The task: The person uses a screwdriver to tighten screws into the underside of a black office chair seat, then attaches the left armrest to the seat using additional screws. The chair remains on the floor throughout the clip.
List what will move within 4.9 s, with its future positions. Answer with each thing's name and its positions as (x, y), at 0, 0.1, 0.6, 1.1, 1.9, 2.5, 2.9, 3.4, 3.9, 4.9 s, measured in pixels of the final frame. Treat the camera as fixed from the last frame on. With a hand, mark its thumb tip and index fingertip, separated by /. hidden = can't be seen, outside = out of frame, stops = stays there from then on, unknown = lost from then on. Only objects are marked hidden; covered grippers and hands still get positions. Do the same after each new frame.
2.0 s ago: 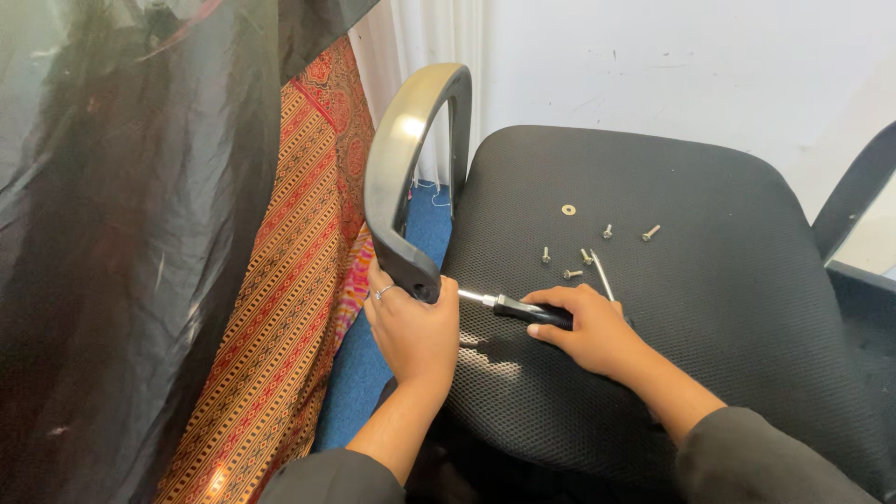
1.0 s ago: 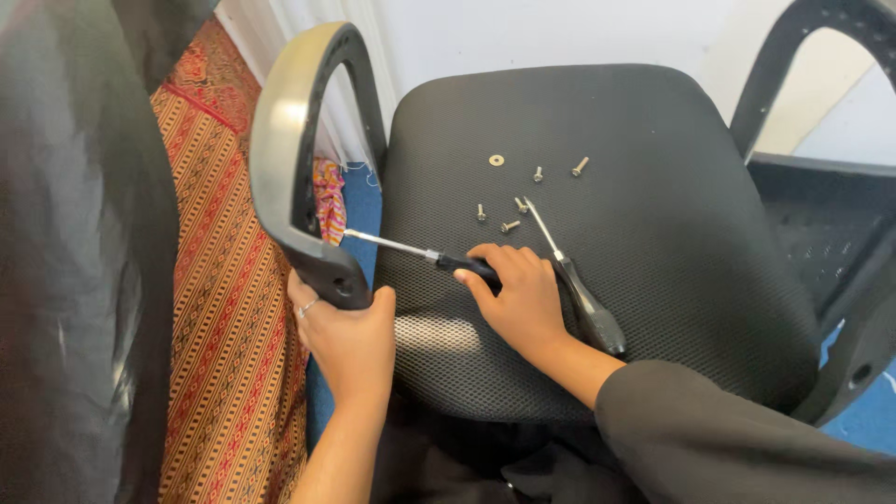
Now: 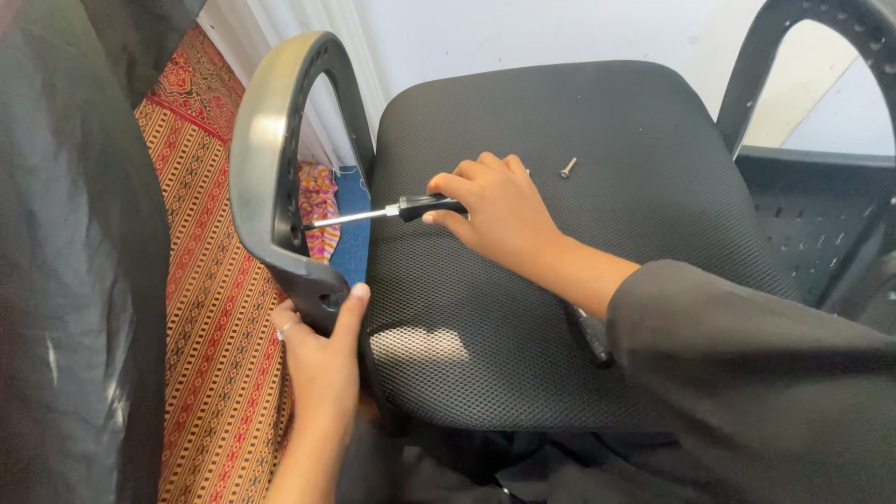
black-handled screwdriver: (406, 209) (403, 195) (406, 191) (413, 203) (387, 167) (415, 171) (420, 177) (413, 183) (416, 178) (416, 167)
left hand: (359, 292)/(315, 290) (319, 251)/(305, 250) (295, 221)/(299, 228) (302, 223)/(295, 227) (306, 222)/(303, 226) (419, 186)/(410, 169) (419, 193)/(415, 172) (419, 202)/(412, 184) (423, 197)/(415, 171) (418, 185)/(412, 161)
right hand: (428, 222)/(439, 198) (426, 208)/(432, 182) (426, 196)/(435, 181) (415, 187)/(441, 219) (417, 151)/(408, 144) (442, 177)/(426, 148) (477, 144)/(496, 160) (482, 176)/(490, 155) (475, 148)/(483, 165) (470, 122)/(483, 143)

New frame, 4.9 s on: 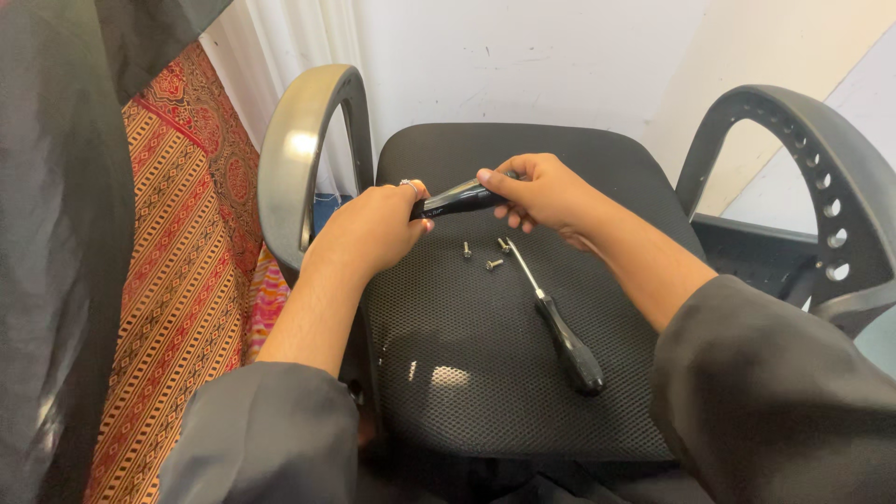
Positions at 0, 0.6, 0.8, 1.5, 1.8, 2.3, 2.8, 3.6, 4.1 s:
black-handled screwdriver: (426, 209) (430, 227) (433, 232) (431, 233) (428, 228) (425, 228) (426, 219) stops
left hand: (428, 226)/(422, 203) (434, 245)/(433, 222) (435, 250)/(431, 228) (429, 255)/(431, 232) (419, 250)/(427, 225) (433, 248)/(430, 227) (441, 241)/(428, 219) (439, 249)/(431, 229) (442, 241)/(431, 222)
right hand: (481, 174)/(487, 192) (478, 222)/(474, 207) (477, 211)/(473, 233) (486, 217)/(482, 208) (492, 220)/(492, 219) (487, 206)/(483, 205) (482, 224)/(481, 195) (481, 248)/(467, 207) (488, 194)/(482, 214)

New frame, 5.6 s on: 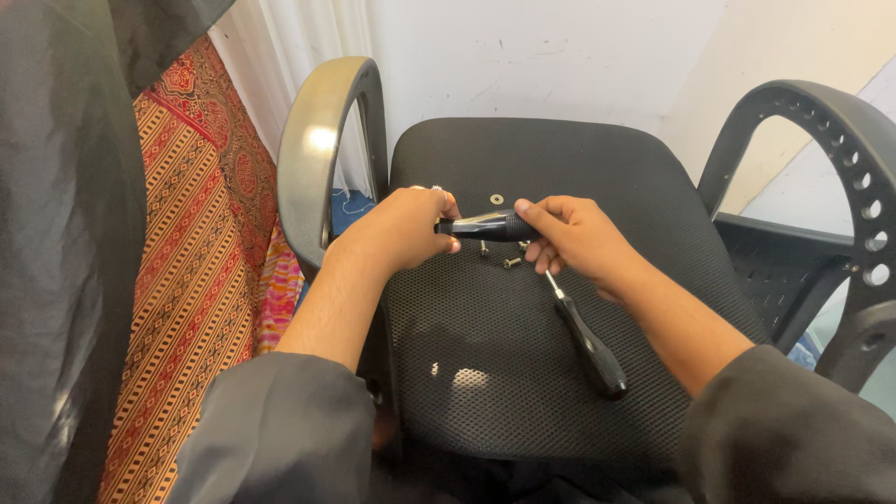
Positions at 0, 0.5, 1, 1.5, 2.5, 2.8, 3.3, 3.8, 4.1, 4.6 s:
black-handled screwdriver: (448, 227) (451, 231) (452, 227) (454, 228) (458, 235) (457, 241) (481, 261) (456, 305) stops
left hand: (456, 252)/(452, 227) (459, 255)/(458, 230) (462, 251)/(456, 228) (462, 256)/(454, 228) (466, 260)/(458, 233) (465, 274)/(461, 242) (375, 206)/(383, 207) (320, 244)/(336, 225) (317, 247)/(334, 220) (338, 241)/(339, 225)
right hand: (520, 205)/(520, 232) (512, 234)/(518, 212) (522, 235)/(521, 215) (524, 209)/(515, 224) (510, 255)/(505, 218) (502, 262)/(496, 235) (531, 276)/(525, 254) (495, 322)/(492, 300) (492, 331)/(490, 306) (497, 330)/(496, 306)

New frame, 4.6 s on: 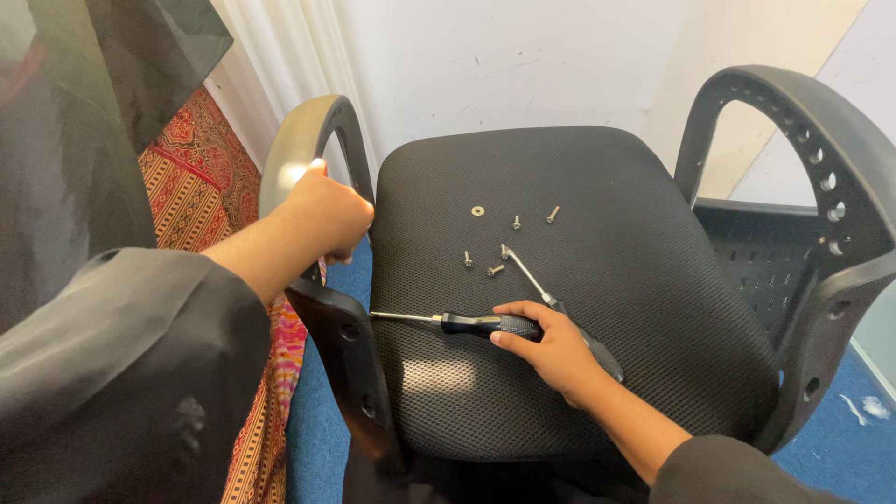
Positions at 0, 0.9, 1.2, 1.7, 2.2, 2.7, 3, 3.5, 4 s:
black-handled screwdriver: (454, 323) (452, 334) (455, 335) (446, 290) (411, 262) (400, 218) stops
left hand: (334, 264)/(333, 249) (453, 220)/(463, 213) (334, 142)/(332, 136) (300, 224)/(291, 223) (294, 235)/(292, 227) (292, 241)/(287, 227) (303, 271)/(286, 222) (292, 284)/(276, 233) (282, 313)/(265, 264)
right hand: (494, 338)/(492, 314) (486, 353)/(495, 328) (491, 369)/(482, 334) (470, 310)/(471, 309) (441, 280)/(441, 275) (425, 239)/(430, 232) (424, 239)/(431, 229) (423, 243)/(426, 236) (426, 242)/(427, 227)

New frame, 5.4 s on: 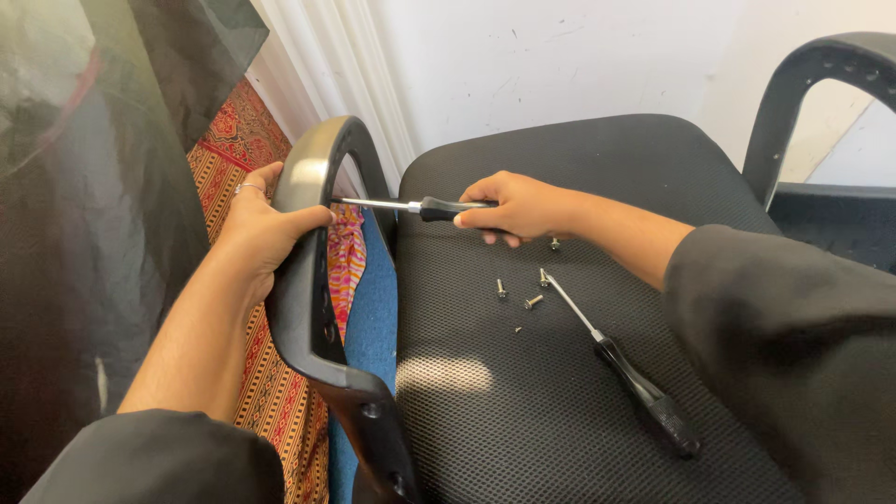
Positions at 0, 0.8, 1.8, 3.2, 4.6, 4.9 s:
black-handled screwdriver: (431, 209) (430, 209) (439, 202) (443, 186) stops
left hand: (329, 218)/(282, 167) (332, 216)/(283, 170) (339, 216)/(289, 169) (345, 210)/(295, 162) stops
right hand: (457, 223)/(459, 226) (455, 228)/(455, 205) (465, 223)/(473, 207) (482, 208)/(464, 177) (498, 198)/(497, 157) (489, 208)/(487, 191)

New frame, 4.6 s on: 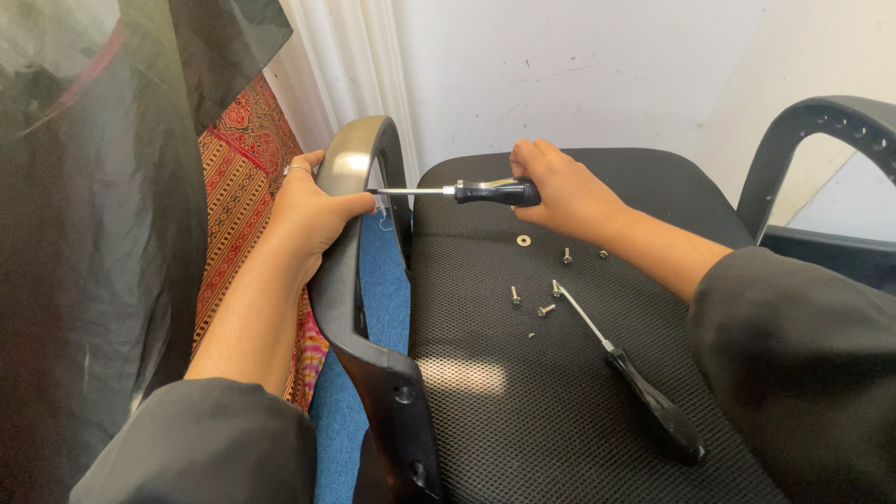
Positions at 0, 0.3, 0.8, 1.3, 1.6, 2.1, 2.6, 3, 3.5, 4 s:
black-handled screwdriver: (462, 192) (463, 198) (461, 189) (462, 189) (461, 190) (461, 190) (462, 188) (460, 180) (526, 151) (433, 159)
right hand: (515, 209)/(518, 170) (505, 218)/(503, 201) (512, 210)/(502, 175) (506, 205)/(495, 180) (508, 210)/(497, 184) (502, 209)/(496, 186) (501, 208)/(503, 178) (504, 193)/(497, 161) (493, 194)/(509, 179) (391, 181)/(393, 189)

